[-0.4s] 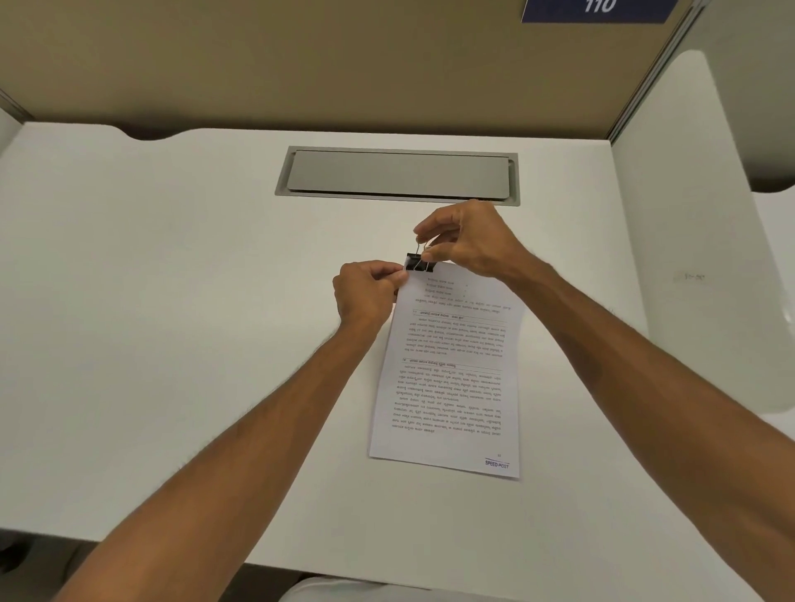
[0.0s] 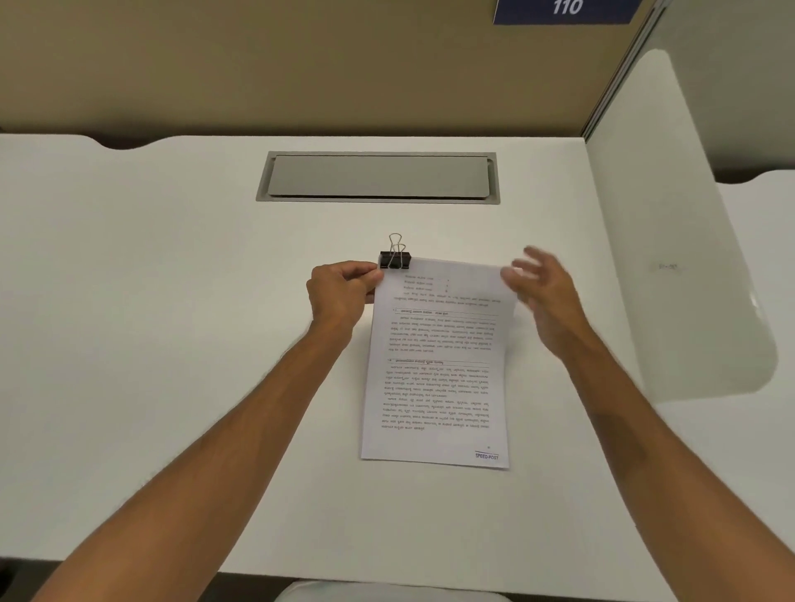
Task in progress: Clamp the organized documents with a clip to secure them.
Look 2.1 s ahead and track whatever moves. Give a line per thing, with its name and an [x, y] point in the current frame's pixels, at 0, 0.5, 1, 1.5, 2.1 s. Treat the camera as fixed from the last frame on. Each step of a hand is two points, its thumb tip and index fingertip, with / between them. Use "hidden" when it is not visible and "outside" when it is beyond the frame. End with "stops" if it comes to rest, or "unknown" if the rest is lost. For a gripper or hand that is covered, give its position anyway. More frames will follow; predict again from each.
printed paper stack with black binder clip: [440, 357] [456, 330] [536, 293] stops
left hand: [378, 277]/[374, 270] [379, 255]/[381, 254] [472, 282]/[466, 276] [484, 285]/[479, 280] [488, 264]/[474, 274]
right hand: [501, 270]/[521, 251] [514, 344]/[506, 329] [592, 302]/[598, 298] [598, 305]/[604, 304] [599, 300]/[613, 296]

